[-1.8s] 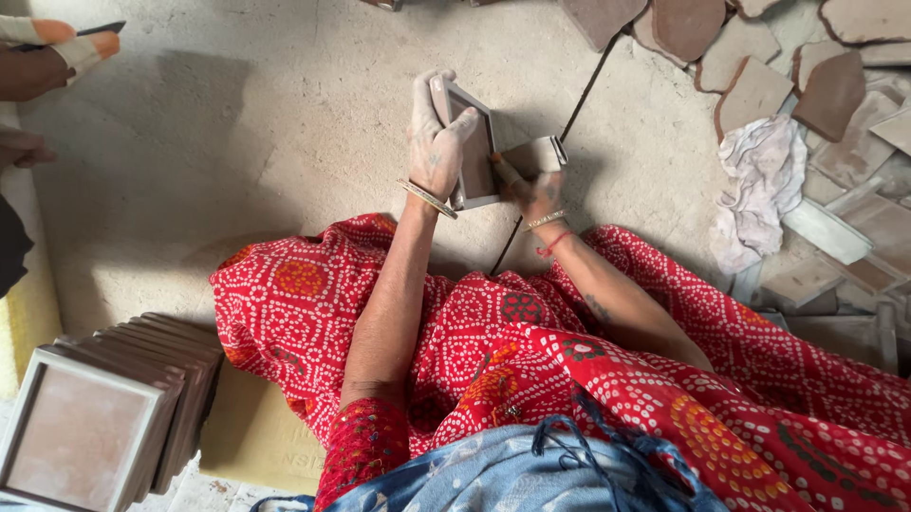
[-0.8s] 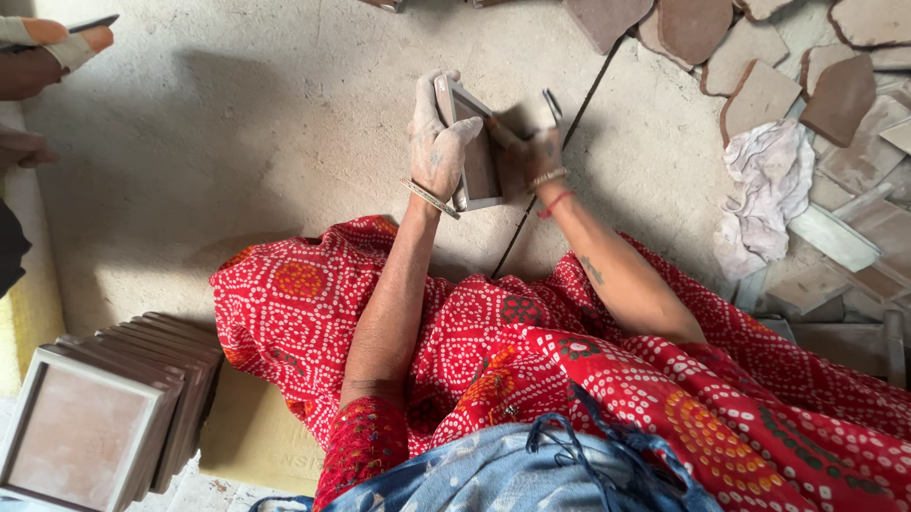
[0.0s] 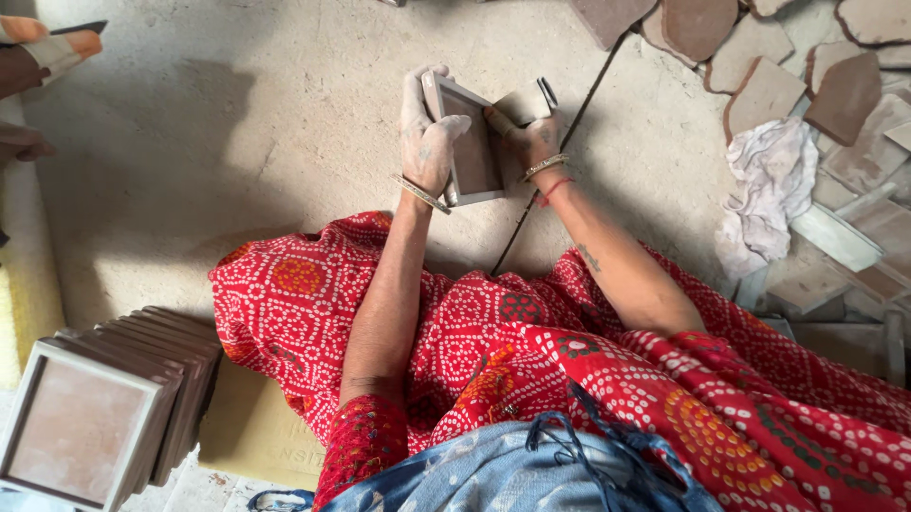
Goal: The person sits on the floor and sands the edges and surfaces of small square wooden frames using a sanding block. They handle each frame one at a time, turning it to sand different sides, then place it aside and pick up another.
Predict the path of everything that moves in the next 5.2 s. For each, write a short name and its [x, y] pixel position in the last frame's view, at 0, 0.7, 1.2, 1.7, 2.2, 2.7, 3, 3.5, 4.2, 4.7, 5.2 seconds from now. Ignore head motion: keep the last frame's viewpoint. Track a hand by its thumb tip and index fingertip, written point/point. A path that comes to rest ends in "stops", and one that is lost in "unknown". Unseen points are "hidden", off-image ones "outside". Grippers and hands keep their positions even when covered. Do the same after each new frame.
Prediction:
brown rectangular frame with pale rim: [465, 139] [469, 141] [468, 137] [464, 140] [458, 121] [472, 140] [475, 146] stops
folded sandpaper block: [525, 104] [532, 153] [526, 120] [522, 104] [583, 139] [561, 142] [558, 149] [520, 98] [513, 71] [518, 93] [537, 146]
left hand: [463, 123]/[445, 71] [460, 124]/[444, 72] [453, 119]/[440, 77] [454, 110]/[441, 75] [429, 114]/[417, 89] [453, 68]/[418, 31] [457, 119]/[441, 52] [464, 120]/[440, 57] [462, 120]/[443, 57] [464, 120]/[438, 56] [464, 124]/[444, 64]
right hand: [487, 112]/[494, 111] [506, 146]/[498, 130] [487, 126]/[502, 130] [489, 112]/[502, 110] [542, 134]/[555, 129] [518, 153]/[527, 153] [514, 161]/[534, 159] [478, 104]/[487, 107] [469, 82]/[479, 82] [483, 109]/[494, 102] [496, 150]/[505, 147]

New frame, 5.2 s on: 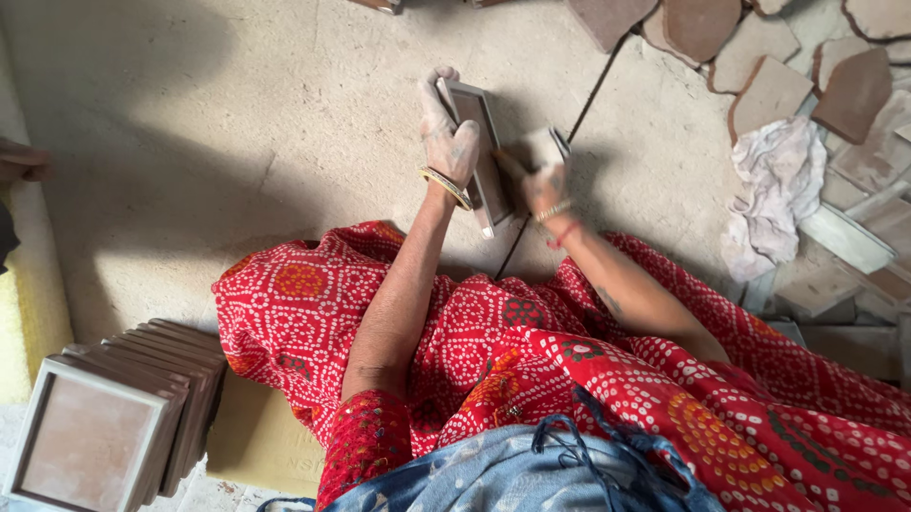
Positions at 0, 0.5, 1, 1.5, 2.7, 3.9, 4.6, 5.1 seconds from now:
brown rectangular frame with pale rim: [478, 154] [480, 153] [475, 154] [479, 158] [458, 130] [463, 136] [473, 136] [483, 140]
folded sandpaper block: [538, 149] [527, 124] [539, 163] [527, 140] [572, 156] [523, 78] [614, 104] [557, 133]
left hand: [464, 129]/[443, 70] [462, 128]/[443, 70] [458, 130]/[435, 67] [461, 130]/[444, 75] [430, 86]/[411, 57] [450, 97]/[428, 72] [440, 145]/[447, 118] [449, 149]/[456, 126]
right hand: [497, 154]/[506, 151] [479, 124]/[487, 117] [514, 169]/[499, 158] [495, 136]/[498, 130] [527, 161]/[539, 164] [486, 95]/[498, 104] [578, 141]/[598, 114] [569, 167]/[570, 125]

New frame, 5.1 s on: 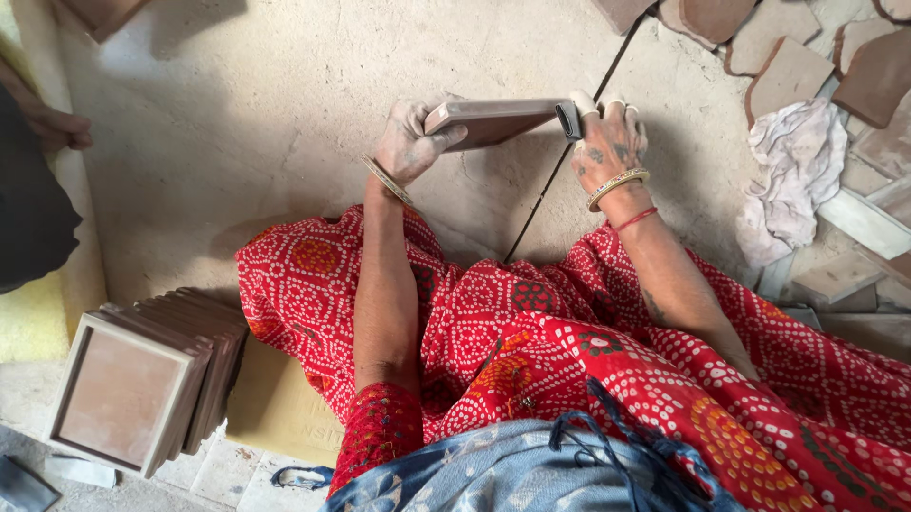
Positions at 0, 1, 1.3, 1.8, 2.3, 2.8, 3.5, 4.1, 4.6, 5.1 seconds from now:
folded sandpaper block: [572, 119] [500, 117] [448, 118] [496, 107] [481, 115] [446, 122] [432, 138] [548, 81] [565, 60] [538, 105]
left hand: [464, 131]/[472, 109] [468, 131]/[473, 125] [473, 140]/[462, 124] [476, 135]/[469, 116] [457, 136]/[458, 137] [464, 155]/[457, 129] [452, 153]/[453, 145] [454, 142]/[453, 131] [464, 198]/[471, 135] [483, 151]/[486, 143]
right hand: [583, 153]/[585, 112] [467, 146]/[505, 67] [443, 150]/[469, 74] [476, 134]/[492, 83] [463, 140]/[481, 77] [449, 154]/[465, 89] [434, 176]/[446, 102] [554, 76]/[528, 76] [558, 74]/[561, 49] [523, 125]/[537, 82]

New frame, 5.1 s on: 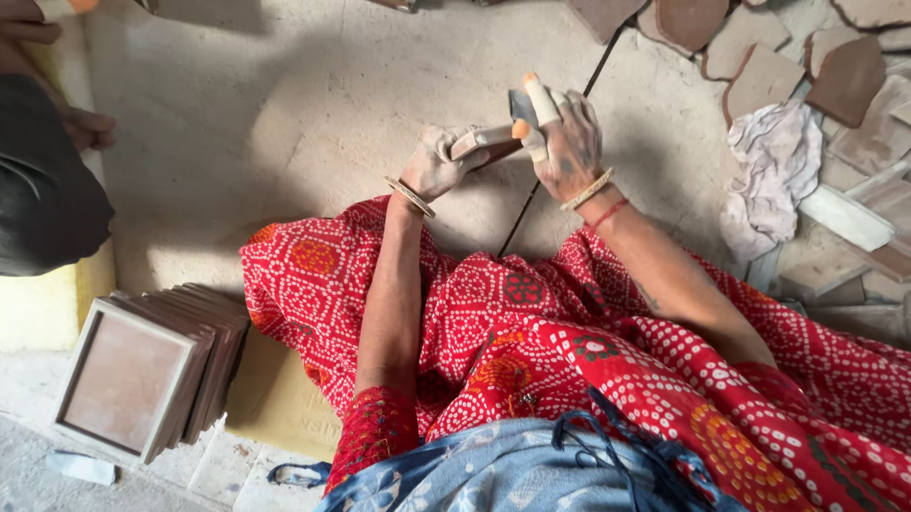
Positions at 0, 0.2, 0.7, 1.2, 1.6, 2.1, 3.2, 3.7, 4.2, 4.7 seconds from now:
brown rectangular frame with pale rim: [501, 141] [507, 144] [489, 144] [478, 134] [450, 126] [457, 131] [452, 120] [336, 84] [326, 83] [277, 89]
folded sandpaper block: [527, 110] [469, 130] [495, 124] [550, 110] [518, 135] [517, 140] [513, 134] [511, 158] [530, 165] [519, 162]
left hand: [477, 155]/[480, 148] [479, 157]/[481, 155] [488, 159]/[485, 146] [467, 139]/[456, 134] [439, 132]/[411, 71] [411, 94]/[417, 79] [382, 71]/[423, 88] [229, 35]/[278, 57] [215, 21]/[269, 51] [164, 34]/[217, 39]
right hand: [513, 128]/[526, 88] [473, 148]/[482, 104] [479, 156]/[499, 98] [542, 126]/[545, 110] [499, 149]/[503, 115] [497, 158]/[501, 127] [497, 152]/[500, 121] [498, 166]/[502, 130] [522, 170]/[520, 164] [508, 172]/[500, 147]

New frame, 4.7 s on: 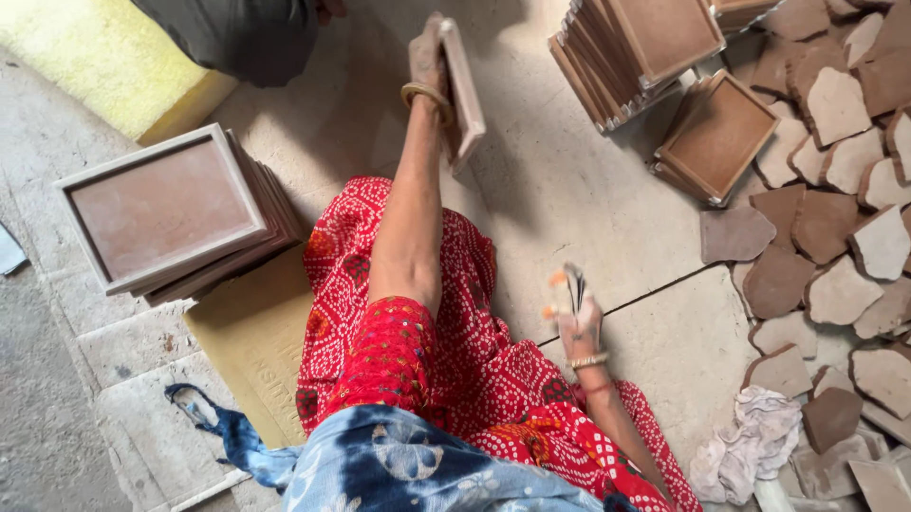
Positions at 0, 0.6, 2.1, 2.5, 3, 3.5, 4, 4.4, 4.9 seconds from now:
brown rectangular frame with pale rim: [461, 94] [467, 104] [459, 108] [433, 84] [421, 87] [435, 87] [434, 91] [439, 93] [441, 94]
folded sandpaper block: [575, 287] [482, 165] [461, 171] [520, 254] [551, 263] [562, 265] stops
left hand: outside/[455, 29] [458, 28]/[476, 29] [463, 93]/[449, 105] [429, 69]/[422, 75] [410, 71]/[404, 72] [436, 76]/[411, 44] [437, 77]/[417, 51] [445, 79]/[430, 58] [446, 80]/[434, 59]
right hand: [562, 289]/[567, 265] [467, 170]/[480, 135] [450, 182]/[458, 134] [498, 252]/[514, 234] [528, 268]/[532, 253] [534, 265]/[542, 251] stops

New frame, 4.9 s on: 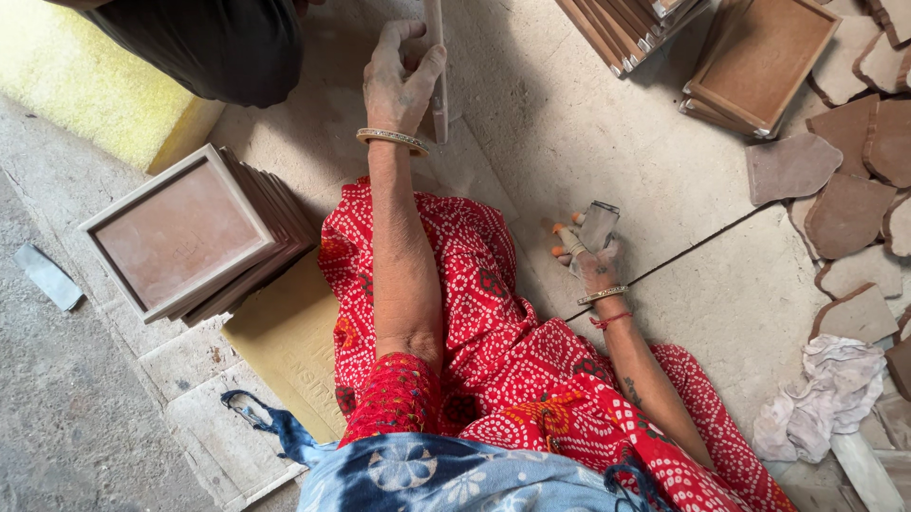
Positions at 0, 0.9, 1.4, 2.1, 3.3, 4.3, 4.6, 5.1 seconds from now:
brown rectangular frame with pale rim: [436, 65] [428, 49] [432, 58] [488, 112] [492, 115] [476, 153] stops
folded sandpaper block: [598, 226] [590, 223] [593, 222] [602, 208] [586, 173] [587, 211] stops
left hand: [438, 49]/[422, 28] [441, 64]/[418, 28] [424, 78]/[416, 31] [474, 105]/[470, 76] [479, 108]/[471, 96] [575, 213]/[582, 187] [582, 199]/[584, 189] [584, 187]/[588, 176]
right hand: [565, 233]/[575, 217] [558, 228]/[568, 213] [562, 224]/[570, 206] [603, 194]/[581, 197] [587, 171]/[568, 155] [606, 204]/[583, 196] [609, 194]/[604, 199] [586, 196]/[614, 179]

